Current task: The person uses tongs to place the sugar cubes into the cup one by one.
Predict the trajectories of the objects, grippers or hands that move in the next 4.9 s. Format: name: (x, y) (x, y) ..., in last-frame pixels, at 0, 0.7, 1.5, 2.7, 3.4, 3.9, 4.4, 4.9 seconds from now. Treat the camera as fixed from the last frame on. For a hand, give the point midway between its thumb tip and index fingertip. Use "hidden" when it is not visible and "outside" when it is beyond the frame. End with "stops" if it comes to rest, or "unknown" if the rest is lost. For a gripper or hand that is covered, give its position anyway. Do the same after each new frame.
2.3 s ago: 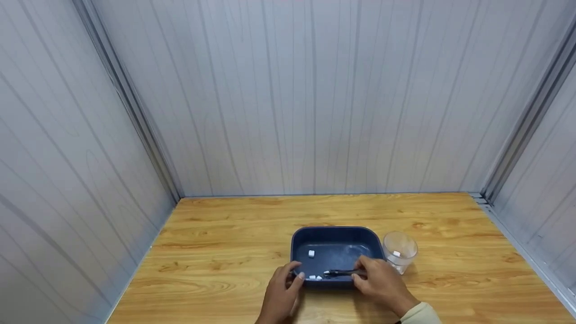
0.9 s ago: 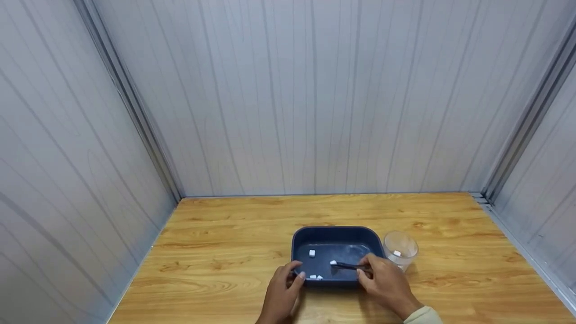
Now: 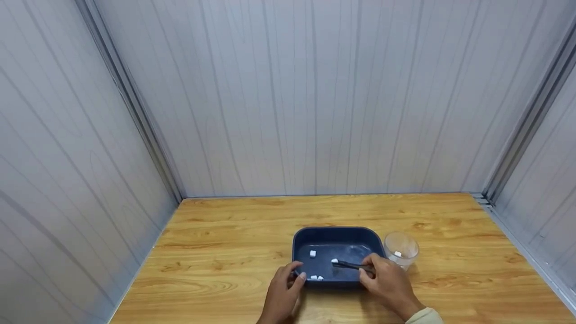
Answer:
dark metal tongs: (354, 265) (356, 264) (360, 261) (374, 254) (387, 252) (396, 250) (407, 249) (415, 245)
white sugar cube: (335, 261) (337, 258) (341, 254) (353, 246) (365, 241) (375, 238) (383, 236) (392, 233)
right hand: (360, 267) (362, 266) (367, 264) (381, 259) (393, 256) (405, 255) (414, 253) (423, 249)

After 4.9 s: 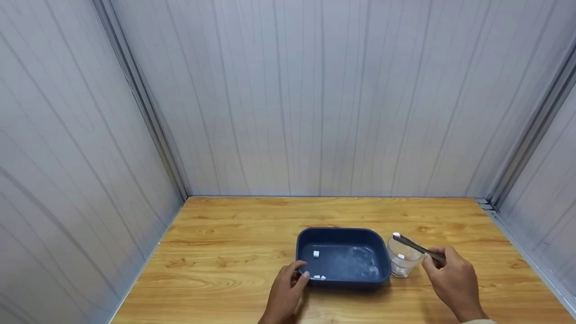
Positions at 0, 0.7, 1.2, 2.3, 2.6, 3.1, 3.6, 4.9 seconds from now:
dark metal tongs: (419, 248) (417, 250) (413, 251) (404, 248) (386, 249) (355, 256) (342, 255) (337, 259)
white sugar cube: (396, 235) (398, 242) (396, 245) (401, 256) stops
right hand: (426, 252) (422, 252) (418, 251) (408, 250) (391, 253) (361, 257) (346, 256) (340, 260)

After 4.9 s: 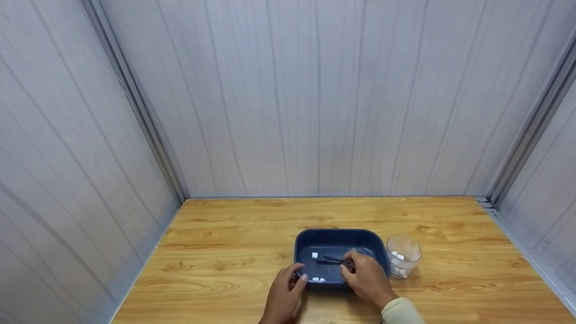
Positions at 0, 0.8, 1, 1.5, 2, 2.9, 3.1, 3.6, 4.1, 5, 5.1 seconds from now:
dark metal tongs: (336, 261) (335, 257) (334, 257) (334, 257) (333, 258) (334, 256) (335, 257) (339, 258) (345, 259) (352, 258) (352, 258)
white sugar cube: (314, 255) (314, 255) (314, 253) (315, 252) (316, 250) (319, 250) (320, 252) (323, 253) (328, 254) (335, 253) (336, 252)
right hand: (339, 263) (337, 259) (336, 259) (335, 259) (335, 262) (336, 260) (336, 259) (341, 260) (346, 260) (355, 262) (356, 261)

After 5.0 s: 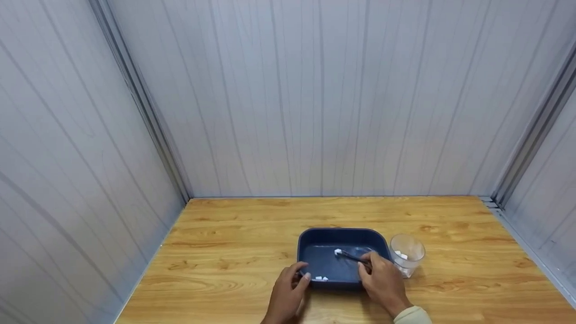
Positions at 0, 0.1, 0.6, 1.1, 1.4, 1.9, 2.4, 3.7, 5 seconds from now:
dark metal tongs: (355, 257) (355, 257) (360, 257) (361, 255) (363, 255) (366, 256) (370, 255) (377, 254) (400, 250)
white sugar cube: (337, 252) (339, 251) (342, 249) (343, 247) (344, 248) (347, 248) (350, 247) (356, 244) (376, 236)
right hand: (358, 260) (359, 260) (363, 259) (366, 258) (367, 258) (370, 258) (373, 258) (382, 257) (406, 254)

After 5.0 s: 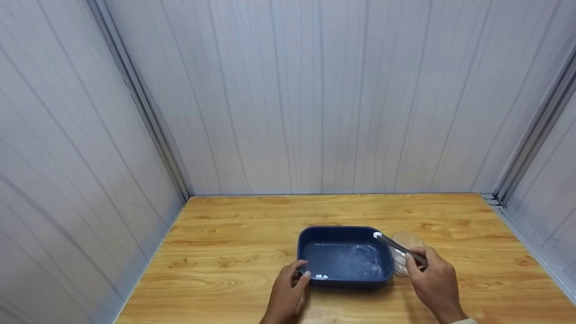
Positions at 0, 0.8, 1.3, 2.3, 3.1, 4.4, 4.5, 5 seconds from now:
dark metal tongs: (400, 248) (414, 250) (422, 253) (427, 256) (425, 258) (428, 258) (428, 257) (424, 256)
white sugar cube: (377, 235) (390, 234) (397, 237) (403, 240) (400, 244) (404, 255) stops
right hand: (407, 252) (420, 253) (427, 257) (434, 259) (432, 261) (434, 263) (435, 262) (429, 260)

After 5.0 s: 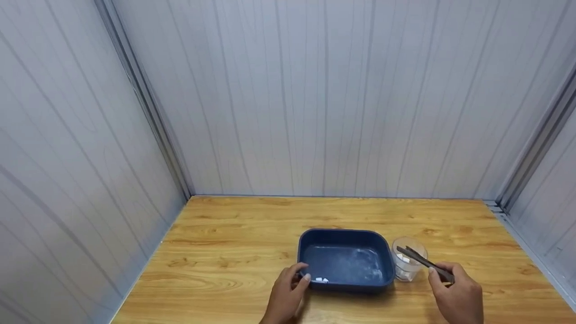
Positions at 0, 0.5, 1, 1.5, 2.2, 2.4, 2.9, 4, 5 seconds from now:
dark metal tongs: (426, 262) (422, 258) (416, 259) (416, 261) (409, 264) (400, 266) (394, 274) (375, 283) (350, 285)
right hand: (431, 266) (428, 262) (422, 263) (419, 263) (412, 268) (406, 271) (399, 276) (379, 283) (353, 286)

